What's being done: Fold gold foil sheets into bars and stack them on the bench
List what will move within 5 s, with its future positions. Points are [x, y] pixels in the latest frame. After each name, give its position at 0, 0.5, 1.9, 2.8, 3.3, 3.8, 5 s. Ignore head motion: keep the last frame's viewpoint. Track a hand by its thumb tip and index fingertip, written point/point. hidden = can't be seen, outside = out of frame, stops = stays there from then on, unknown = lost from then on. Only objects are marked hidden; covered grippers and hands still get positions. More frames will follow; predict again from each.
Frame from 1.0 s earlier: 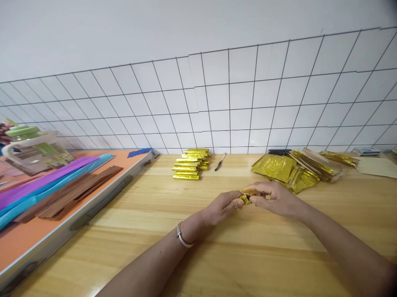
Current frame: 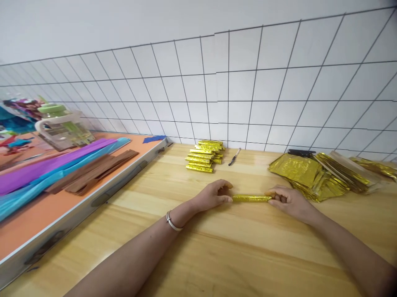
folded gold foil bar: [251, 198] [250, 201] [247, 203] [243, 206] [246, 209] [247, 210] [239, 202]
left hand: [233, 200]/[232, 188] [235, 209]/[236, 201] [236, 205]/[239, 200] [242, 212]/[245, 203] [246, 214]/[243, 206] [239, 209]/[241, 207] [227, 203]/[229, 197]
right hand: [270, 202]/[266, 196] [268, 205]/[267, 201] [262, 210]/[258, 205] [256, 219]/[251, 205] [254, 221]/[249, 207] [257, 215]/[249, 208] [258, 211]/[253, 205]

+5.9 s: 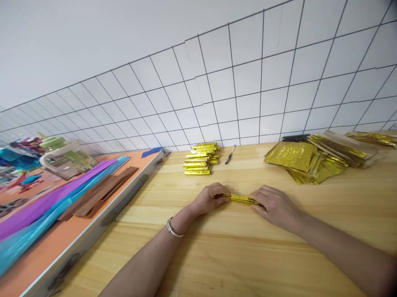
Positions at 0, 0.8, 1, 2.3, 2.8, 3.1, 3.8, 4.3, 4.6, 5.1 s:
folded gold foil bar: [241, 199] [242, 198] [242, 197] [228, 194] [233, 198] [238, 198] [192, 154] stops
left hand: [229, 199]/[231, 196] [228, 200]/[230, 197] [228, 202]/[229, 196] [215, 193]/[225, 187] [218, 195]/[228, 189] [225, 198]/[232, 192] [187, 158]/[187, 153] [180, 159]/[181, 155] [173, 163]/[172, 162] [199, 164]/[201, 160]
right hand: [255, 205]/[250, 199] [260, 201]/[258, 201] [259, 202]/[258, 199] [256, 202]/[254, 201] [251, 207]/[249, 209] [255, 203]/[254, 208] [255, 202]/[252, 203] [254, 196]/[252, 199] [275, 172]/[272, 163] [285, 167]/[293, 156]

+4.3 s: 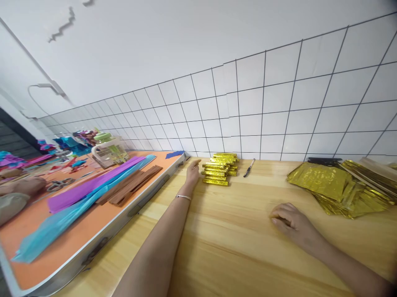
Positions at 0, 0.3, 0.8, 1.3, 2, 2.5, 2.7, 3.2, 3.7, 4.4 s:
gold foil sheet with paper backing: hidden hidden hidden [334, 189] [267, 217] [273, 210] [272, 212] [279, 204] [276, 205] [276, 211]
left hand: [200, 166]/[202, 162] [193, 169]/[192, 167] [219, 174]/[220, 171] [247, 196]/[248, 194] [252, 208]/[255, 188] [252, 197]/[249, 198] [252, 201]/[251, 196] [259, 211]/[271, 210] [262, 213]/[264, 214] [256, 198]/[254, 199]
right hand: [275, 219]/[272, 221] [300, 195]/[296, 186] [310, 192]/[319, 181] [321, 190]/[323, 186] [286, 224]/[271, 218] [288, 205]/[281, 199] [287, 204]/[284, 192] [303, 197]/[300, 183] [289, 220]/[289, 226] [288, 210]/[292, 213]

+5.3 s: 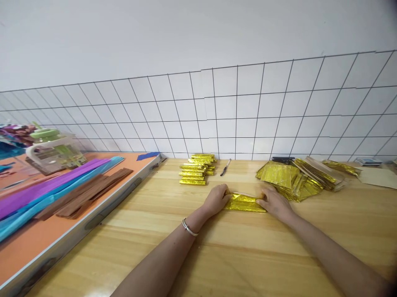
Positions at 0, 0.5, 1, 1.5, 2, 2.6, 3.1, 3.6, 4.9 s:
left hand: [230, 195]/[227, 195] [230, 192]/[228, 186] [230, 192]/[231, 191] [230, 191]/[229, 188] [230, 191]/[229, 186] [233, 198]/[235, 197] [251, 228]/[249, 211] [251, 244]/[247, 218] [234, 210]/[235, 196]
right hand: [259, 200]/[263, 198] [260, 194]/[260, 199] [259, 195]/[269, 205] [258, 196]/[267, 203] [258, 195]/[269, 205] [257, 199]/[261, 202] [259, 198]/[263, 199] [244, 223]/[242, 202] [241, 214]/[245, 195]

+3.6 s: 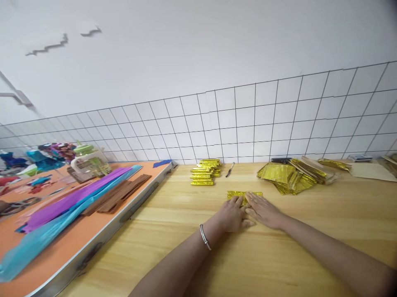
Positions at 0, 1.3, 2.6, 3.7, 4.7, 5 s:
left hand: [253, 226]/[250, 208] [238, 203]/[239, 192] [235, 203]/[231, 188] [234, 203]/[231, 200] [228, 205]/[226, 213] [228, 206]/[226, 210]
right hand: [247, 212]/[245, 197] [245, 206]/[247, 191] [257, 199]/[258, 188] [261, 196]/[258, 194] [263, 210]/[265, 217] [261, 208]/[267, 214]

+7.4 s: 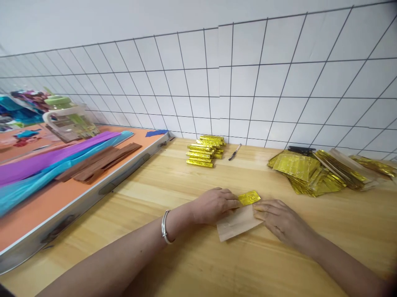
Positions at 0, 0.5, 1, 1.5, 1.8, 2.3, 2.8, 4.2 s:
gold foil sheet with paper backing: [239, 216] [237, 215] [234, 215] [235, 214] [235, 214] [236, 213] [240, 204] [242, 204]
left hand: [234, 213]/[243, 209] [221, 234]/[223, 226] [219, 223]/[220, 228] [218, 222]/[212, 227] [217, 221]/[213, 225] [217, 222]/[224, 218] [228, 213]/[233, 209] [238, 234]/[240, 201]
right hand: [265, 221]/[253, 216] [259, 227]/[252, 226] [256, 218]/[256, 223] [254, 215]/[258, 221] [254, 213]/[259, 220] [253, 213]/[257, 216] [257, 207]/[252, 200] [261, 210]/[246, 197]

